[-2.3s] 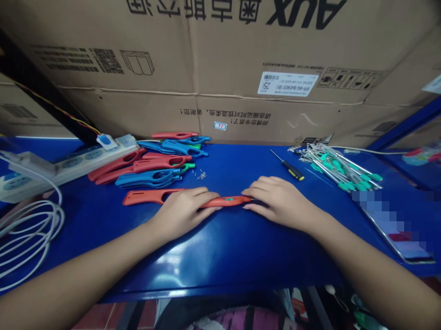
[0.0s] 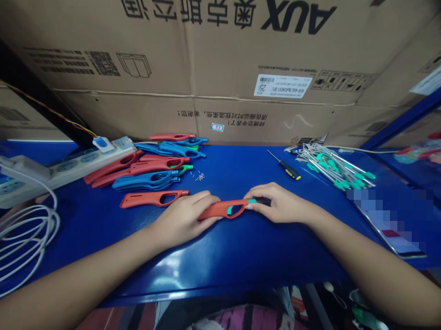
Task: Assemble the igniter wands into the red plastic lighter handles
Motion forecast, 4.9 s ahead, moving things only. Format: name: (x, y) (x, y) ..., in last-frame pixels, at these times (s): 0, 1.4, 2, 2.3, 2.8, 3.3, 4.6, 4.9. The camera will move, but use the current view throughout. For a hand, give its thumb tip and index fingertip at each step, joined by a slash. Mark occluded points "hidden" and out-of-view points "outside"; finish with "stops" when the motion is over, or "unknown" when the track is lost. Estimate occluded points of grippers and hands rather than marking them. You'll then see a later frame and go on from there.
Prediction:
orange lighter with green trigger and metal wand: (229, 209) (241, 204) (246, 210) stops
black and yellow screwdriver: (286, 168) (284, 165) (219, 169) (206, 175) (246, 158) (251, 171) (241, 180) (244, 177)
small silver screw: hidden hidden hidden hidden (209, 167) (220, 203) (211, 200) (210, 197)
left hand: (219, 215)/(221, 205) (219, 214)/(226, 201) (223, 224)/(229, 208) (221, 224)/(228, 209) (224, 228)/(233, 210) (225, 212)/(222, 193) (215, 193)/(223, 202) (216, 193)/(221, 200)
right hand: (246, 206)/(242, 207) (283, 169)/(286, 158) (226, 169)/(218, 168) (215, 174)/(206, 173) (257, 146)/(256, 151) (256, 147)/(256, 162) (250, 158)/(249, 172) (253, 155)/(251, 169)

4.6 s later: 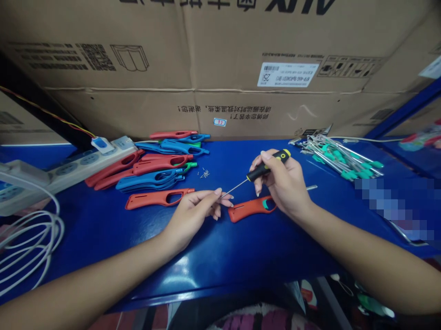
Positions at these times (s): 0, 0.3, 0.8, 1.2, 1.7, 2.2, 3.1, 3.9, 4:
black and yellow screwdriver: (256, 173) (258, 170) (264, 166) (264, 168) (264, 168) (266, 166) (267, 166) (265, 170) (265, 170)
small silver screw: (220, 197) (220, 194) (225, 194) (231, 199) (230, 200) (229, 198) (229, 198) (230, 204) (230, 204)
left hand: (224, 190)/(232, 199) (225, 189)/(230, 197) (223, 193)/(229, 190) (232, 200)/(233, 200) (231, 201)/(233, 205) (230, 198)/(230, 201) (224, 195)/(231, 195) (234, 207)/(233, 208) (234, 208)/(233, 209)
right hand: (261, 151)/(259, 166) (264, 147)/(261, 162) (272, 138)/(266, 157) (266, 144)/(264, 160) (267, 144)/(266, 160) (270, 142)/(267, 159) (272, 141)/(269, 157) (267, 145)/(268, 162) (267, 146)/(269, 161)

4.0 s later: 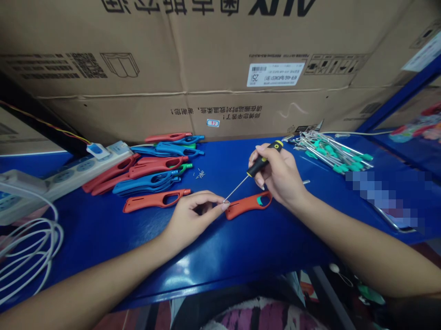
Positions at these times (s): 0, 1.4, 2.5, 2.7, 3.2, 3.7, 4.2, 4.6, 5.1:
orange lighter with green trigger and metal wand: (252, 203) (247, 204) (252, 202) (246, 205) (248, 205) (246, 207) (248, 203) (239, 210) (251, 204)
black and yellow screwdriver: (255, 168) (251, 174) (241, 186) (238, 181) (239, 185) (239, 178) (241, 187) (250, 197) (247, 181)
small silver screw: (224, 202) (230, 210) hidden hidden hidden hidden hidden hidden hidden
left hand: (228, 206)/(227, 207) (234, 221)/(237, 202) (232, 220)/(236, 210) (232, 221)/(237, 207) stops
right hand: (256, 145)/(258, 159) (237, 186)/(239, 155) (232, 203)/(225, 171) (236, 196)/(223, 163) (232, 201)/(232, 170) (235, 190)/(225, 159) (242, 192)/(223, 169) (248, 207)/(229, 180) (259, 178)/(233, 159)

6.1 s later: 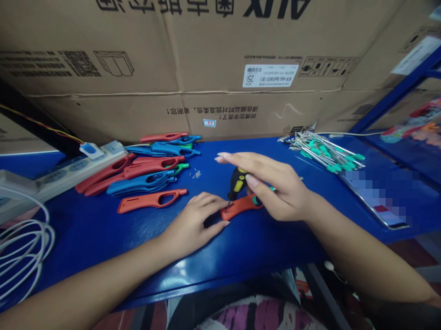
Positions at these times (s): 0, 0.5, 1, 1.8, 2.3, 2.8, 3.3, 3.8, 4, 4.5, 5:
orange lighter with green trigger and metal wand: (247, 203) (237, 210) (245, 204) (242, 206) (247, 203) (243, 206) (244, 205) (246, 204) (241, 207) (245, 205) (241, 207)
black and yellow screwdriver: (236, 183) (245, 192) (234, 185) (237, 188) (236, 188) (235, 186) (237, 191) (236, 190) (242, 190) (233, 186) (235, 189)
right hand: (248, 186)/(223, 167) (237, 202)/(228, 182) (239, 191)/(220, 169) (236, 194)/(222, 175) (242, 188)/(222, 170) (235, 191)/(221, 169) (237, 191)/(224, 174) (244, 189)/(222, 172) (237, 196)/(223, 173) (241, 188)/(217, 167) (232, 198)/(218, 172)

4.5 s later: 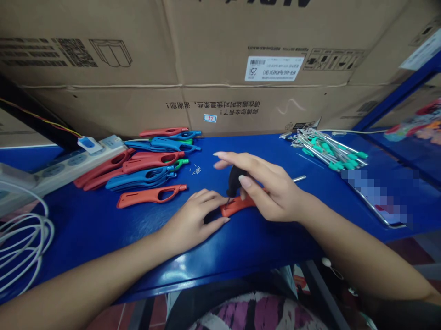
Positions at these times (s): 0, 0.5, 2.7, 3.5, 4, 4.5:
orange lighter with green trigger and metal wand: (245, 202) (242, 204) hidden (229, 135) stops
black and yellow screwdriver: (234, 182) (238, 184) (293, 139) (293, 148) (294, 153) (294, 153)
red lighter handle half shell: (163, 131) (163, 131) (163, 131) (179, 126) (224, 143) (256, 194)
red lighter handle half shell: (163, 133) (163, 133) (163, 133) (179, 127) (226, 144) (257, 202)
right hand: (242, 184)/(218, 162) (233, 194)/(219, 167) (289, 145)/(288, 140) (281, 154)/(270, 146) (258, 170)/(249, 157) (258, 204)/(271, 198)

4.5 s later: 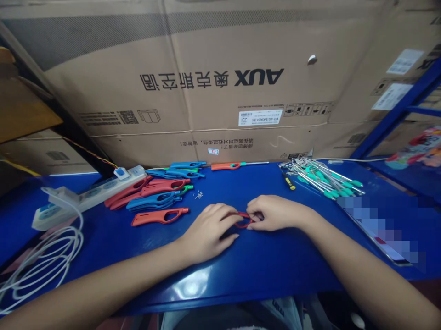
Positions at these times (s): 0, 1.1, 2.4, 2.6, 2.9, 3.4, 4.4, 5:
red lighter handle half shell: (240, 217) (227, 210) (217, 207) stops
red lighter handle half shell: (240, 224) (236, 227) (238, 233) (236, 230) (222, 231) stops
metal igniter wand with white wires: hidden hidden hidden (323, 159) (320, 157) (310, 165) (242, 204) (242, 209)
left hand: (236, 235)/(242, 223) (220, 218)/(224, 201) (226, 241)/(232, 228) (225, 236)/(231, 225) (225, 236)/(232, 224) (225, 236)/(231, 225) (215, 231)/(219, 215) (212, 219)/(217, 214)
right hand: (251, 229)/(262, 224) (247, 212)/(249, 217) (322, 171)/(323, 168) (320, 162)/(324, 158) (314, 159)/(318, 156) (302, 164)/(304, 162) (244, 208)/(242, 205) (247, 211)/(244, 211)

